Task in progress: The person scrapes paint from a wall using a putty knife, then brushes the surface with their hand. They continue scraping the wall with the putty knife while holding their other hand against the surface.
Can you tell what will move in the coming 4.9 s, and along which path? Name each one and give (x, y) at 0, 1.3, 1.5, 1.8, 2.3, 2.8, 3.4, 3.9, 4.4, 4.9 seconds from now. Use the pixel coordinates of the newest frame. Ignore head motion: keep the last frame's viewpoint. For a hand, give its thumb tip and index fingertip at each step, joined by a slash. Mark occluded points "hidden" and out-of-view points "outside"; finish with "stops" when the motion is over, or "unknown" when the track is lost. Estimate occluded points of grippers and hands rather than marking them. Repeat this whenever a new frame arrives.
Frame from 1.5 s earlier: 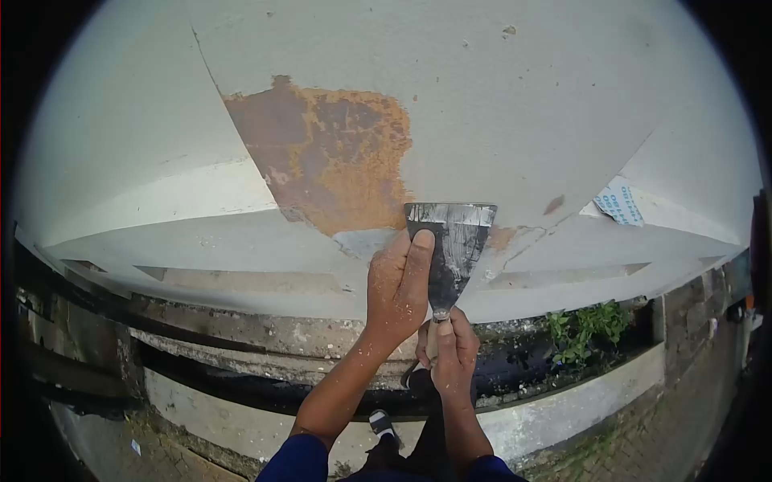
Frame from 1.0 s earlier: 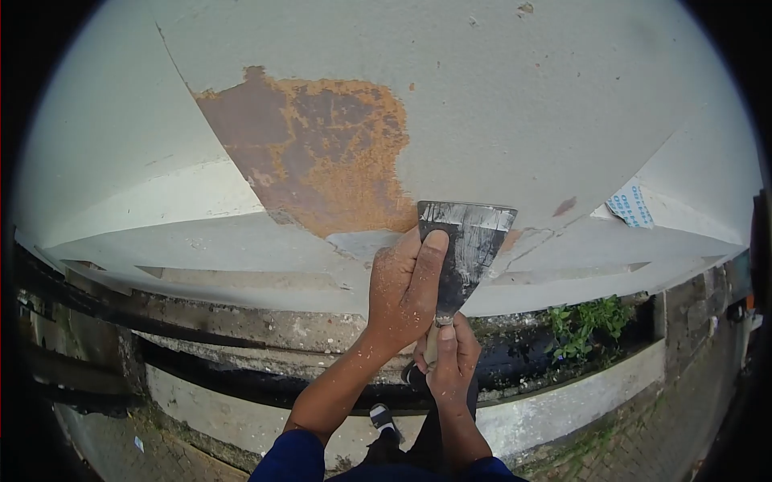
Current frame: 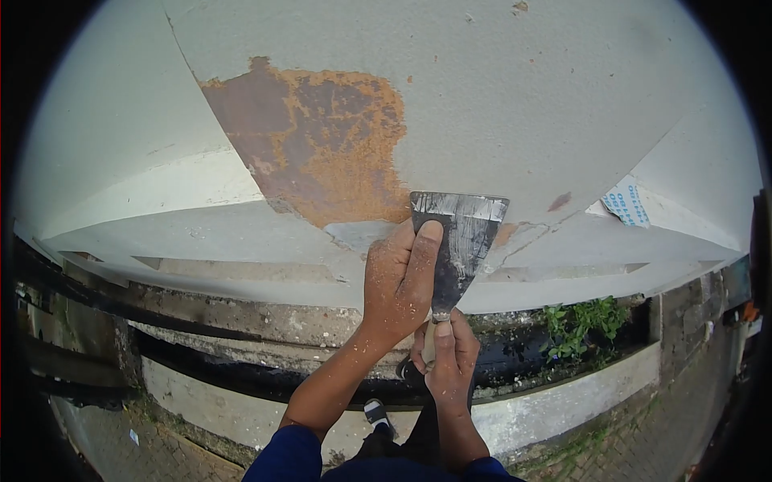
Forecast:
left hand: (430, 222)/(442, 242) (427, 225)/(426, 256) (420, 226)/(422, 253) (419, 225)/(423, 250) (422, 226)/(423, 253) (431, 229)/(433, 252) (437, 222)/(439, 249) (440, 231)/(434, 256) (438, 238)/(435, 262) (440, 235)/(435, 264)
right hand: (442, 328)/(427, 306) (439, 327)/(425, 307) (435, 329)/(417, 313) (430, 331)/(411, 317) (431, 328)/(414, 314) (436, 327)/(419, 314) (438, 327)/(422, 312) (441, 327)/(425, 310) (438, 333)/(420, 319) (442, 326)/(427, 309)

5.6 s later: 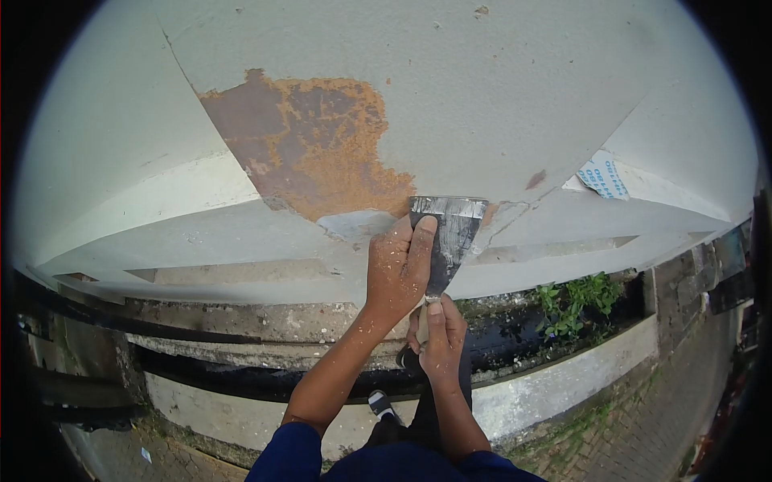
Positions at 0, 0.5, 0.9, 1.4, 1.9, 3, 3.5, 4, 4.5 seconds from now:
metal putty knife with beige handle: (440, 263) (441, 264) (445, 244) (433, 255) (436, 260) (421, 265) (421, 254) (421, 242) (419, 252)
left hand: (431, 218)/(425, 243) (430, 214)/(430, 237) (425, 196)/(428, 226) (414, 205)/(418, 231) (420, 202)/(422, 226) (404, 202)/(402, 239) (402, 199)/(403, 233) (396, 187)/(400, 222) (399, 183)/(403, 219)
right hand: (434, 304)/(419, 292) (435, 309)/(418, 297) (439, 298)/(417, 295) (428, 305)/(409, 311) (431, 307)/(412, 312) (417, 315)/(396, 320) (418, 309)/(394, 307) (419, 304)/(397, 296) (420, 304)/(398, 300)

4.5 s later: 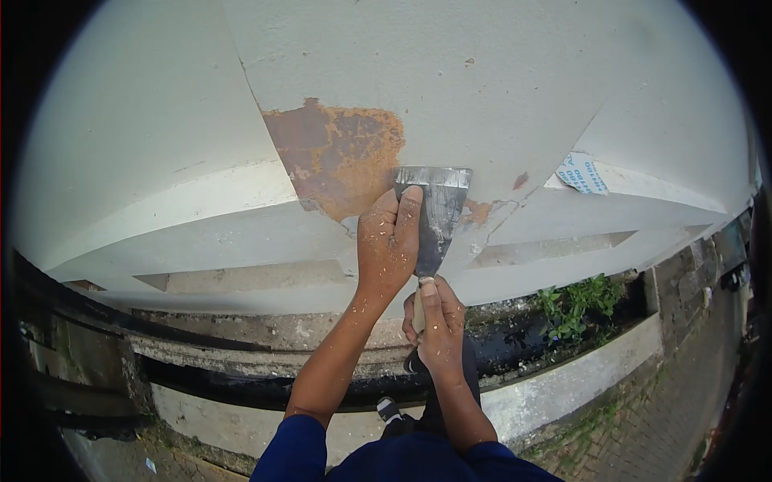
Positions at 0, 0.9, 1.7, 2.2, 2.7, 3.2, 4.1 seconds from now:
metal putty knife with beige handle: (429, 240) (435, 234) (430, 240) (434, 240) (439, 220) (440, 230) (444, 224)
left hand: (414, 185)/(416, 214) (418, 184)/(419, 215) (414, 191)/(415, 218) (417, 182)/(417, 213) (423, 166)/(423, 205) (423, 174)/(422, 209) (424, 166)/(424, 203)
right hand: (431, 283)/(412, 283) (435, 284)/(414, 271) (430, 288)/(410, 284) (432, 287)/(411, 277) (441, 275)/(417, 261) (440, 278)/(419, 265) (442, 282)/(425, 269)

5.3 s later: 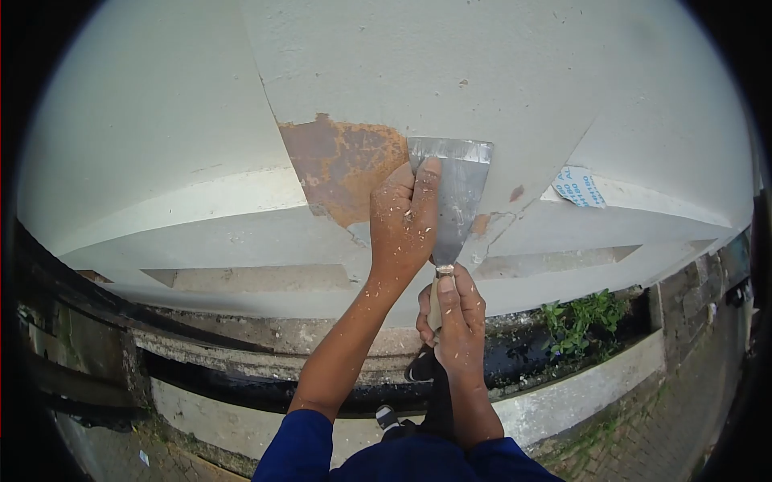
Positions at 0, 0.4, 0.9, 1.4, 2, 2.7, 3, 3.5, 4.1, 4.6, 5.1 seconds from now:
metal putty knife with beige handle: (449, 222) (444, 224) (447, 223) (448, 242) (447, 239) (450, 226) (452, 225) (440, 235) (432, 233) (441, 210) (441, 223)
left hand: (430, 167)/(431, 206) (424, 164)/(426, 203) (430, 163)/(429, 203) (434, 177)/(432, 213) (430, 169)/(430, 209) (433, 168)/(434, 205) (434, 161)/(436, 201) (420, 164)/(429, 200) (409, 161)/(417, 201) (419, 143)/(426, 188) (422, 161)/(426, 198)
right hand: (445, 283)/(430, 266) (441, 286)/(426, 269) (448, 278)/(429, 259) (448, 292)/(430, 274) (447, 293)/(429, 279) (452, 280)/(434, 262) (455, 279)/(435, 261) (442, 290)/(424, 272) (434, 290)/(414, 272) (442, 279)/(426, 262) (440, 286)/(425, 268)

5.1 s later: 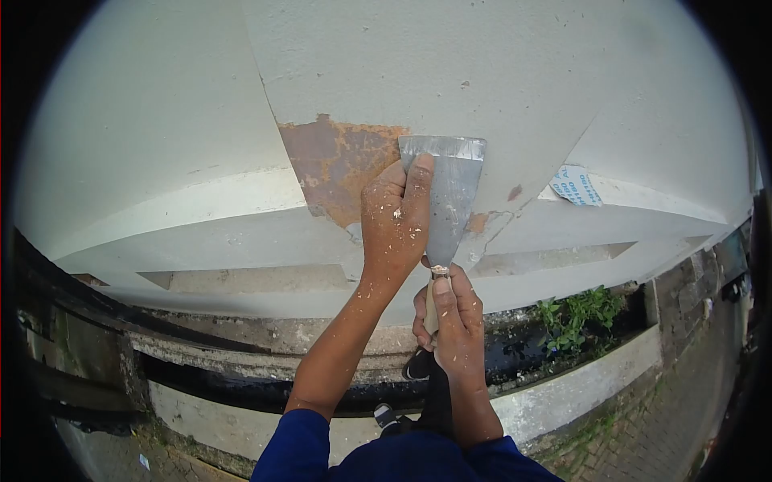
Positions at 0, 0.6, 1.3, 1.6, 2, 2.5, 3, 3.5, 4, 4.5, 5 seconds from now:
metal putty knife with beige handle: (442, 223) (441, 229) (453, 222) (455, 227) (453, 232) (455, 227) (462, 230) (458, 240) (463, 220) (445, 256) (512, 378)
left hand: (423, 162)/(427, 198) (424, 165)/(425, 203) (435, 156)/(438, 197) (442, 159)/(436, 204) (442, 164)/(431, 209) (437, 163)/(445, 189) (446, 170)/(438, 214) (443, 207)/(442, 238) (449, 192)/(441, 228) (359, 196)/(325, 167) (416, 227)/(452, 190)
right hand: (442, 285)/(425, 267) (446, 283)/(425, 269) (450, 285)/(436, 267) (452, 284)/(435, 267) (450, 287)/(433, 273) (453, 287)/(438, 268) (462, 284)/(447, 271) (460, 290)/(441, 278) (466, 274)/(445, 259) (459, 306)/(455, 287) (507, 409)/(502, 400)

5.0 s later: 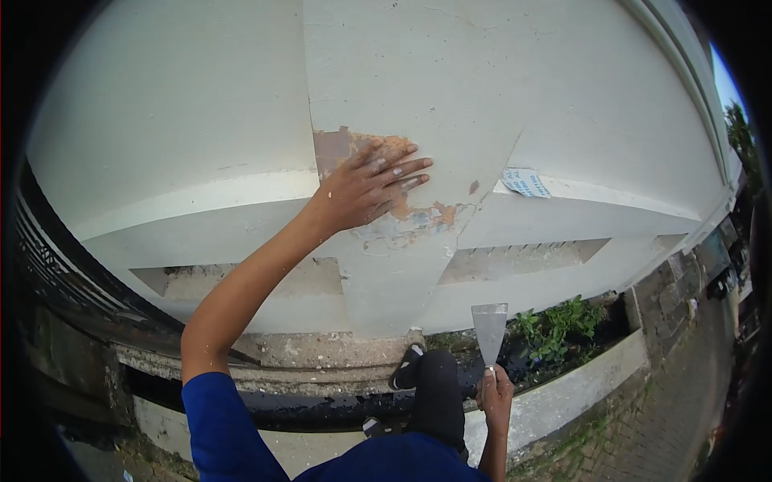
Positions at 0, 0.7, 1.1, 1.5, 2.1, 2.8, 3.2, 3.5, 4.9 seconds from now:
metal putty knife with beige handle: (490, 346) (433, 375) (419, 274) (415, 227) (466, 136) (472, 364) (451, 367) (467, 346) (483, 153)
left hand: (402, 207)/(426, 179) (372, 358)/(373, 359) (321, 449)/(325, 450) (329, 451)/(330, 449) (323, 435)/(323, 436) (417, 203)/(424, 163) (446, 346)/(463, 326) (446, 352)/(441, 346) (375, 145)/(379, 119)
right hand: (489, 374)/(483, 367) (440, 399)/(439, 390) (427, 308)/(416, 297) (418, 251)/(407, 244) (460, 188)/(444, 176) (466, 388)/(469, 382) (463, 381)/(468, 363) (495, 379)/(513, 332) (451, 162)/(456, 149)

